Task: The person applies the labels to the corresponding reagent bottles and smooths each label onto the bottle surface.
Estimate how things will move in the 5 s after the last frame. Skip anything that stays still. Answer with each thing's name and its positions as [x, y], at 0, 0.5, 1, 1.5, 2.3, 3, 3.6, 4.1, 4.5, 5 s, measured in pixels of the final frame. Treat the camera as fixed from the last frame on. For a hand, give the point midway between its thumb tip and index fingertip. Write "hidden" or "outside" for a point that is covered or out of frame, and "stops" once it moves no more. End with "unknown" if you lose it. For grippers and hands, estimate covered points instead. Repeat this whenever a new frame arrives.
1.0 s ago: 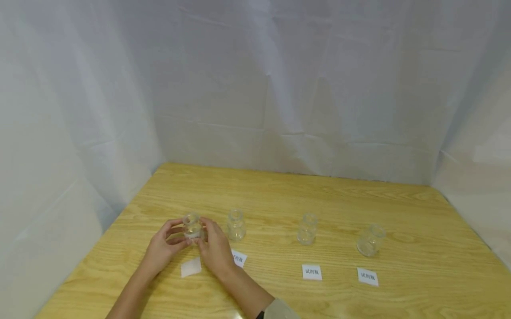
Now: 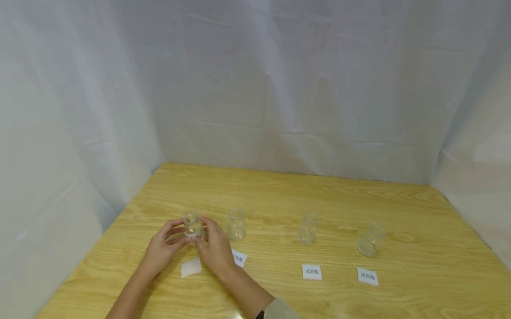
left hand: [185, 228] [184, 228] [185, 226] [184, 226] [183, 225] [183, 225] [181, 223] [182, 230] [225, 248] [229, 253]
right hand: [192, 225] [192, 225] [192, 227] [193, 225] [195, 224] [194, 223] [196, 225] [216, 239] [233, 249] [235, 256]

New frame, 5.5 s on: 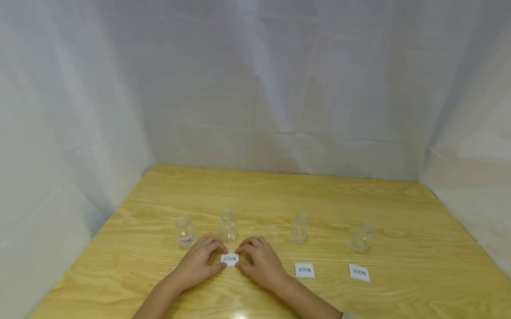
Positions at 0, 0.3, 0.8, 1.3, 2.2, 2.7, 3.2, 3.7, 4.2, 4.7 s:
white printed label: [230, 259] [230, 259] [235, 255] [240, 252] [239, 255] [235, 257] [231, 256] [234, 252] [238, 246] [240, 241]
left hand: [222, 256] [222, 256] [225, 250] [226, 251] [227, 255] [226, 254] [225, 253] [224, 251] [219, 247] [212, 242]
right hand: [230, 256] [231, 255] [236, 244] [238, 240] [236, 242] [232, 247] [226, 252] [233, 246] [238, 241] [244, 237]

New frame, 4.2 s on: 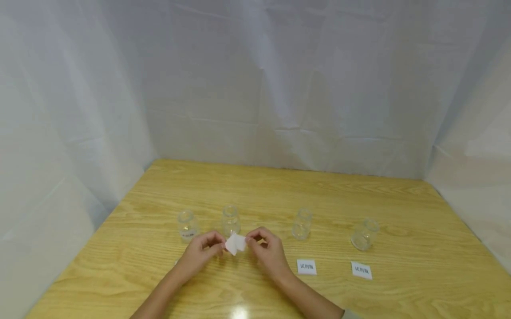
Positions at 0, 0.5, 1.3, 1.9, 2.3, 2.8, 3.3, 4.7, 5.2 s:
white printed label: [240, 242] [242, 237] [251, 229] [250, 230] [245, 234] [242, 241] [239, 245] [233, 234] [231, 232]
label backing paper: [231, 245] [226, 240] [235, 258] [235, 259] stops
left hand: [221, 243] [214, 237] [221, 254] [221, 256] [225, 242] [236, 245] [234, 244] [221, 231] [219, 229]
right hand: [240, 236] [246, 233] [253, 227] [253, 228] [249, 231] [239, 238] [235, 240] [237, 231] [234, 229]

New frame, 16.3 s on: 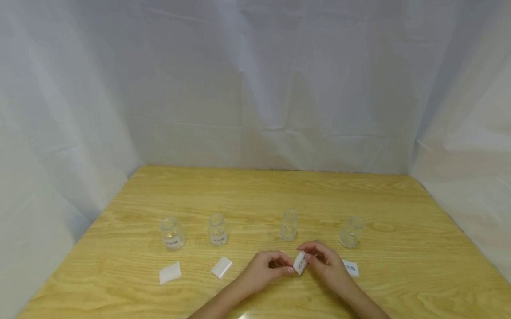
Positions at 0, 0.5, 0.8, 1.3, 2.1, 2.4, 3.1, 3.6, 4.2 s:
right hand: [294, 248] [291, 252] [291, 252] [291, 254] [288, 260] [285, 262] [284, 263] [284, 264] [290, 256]

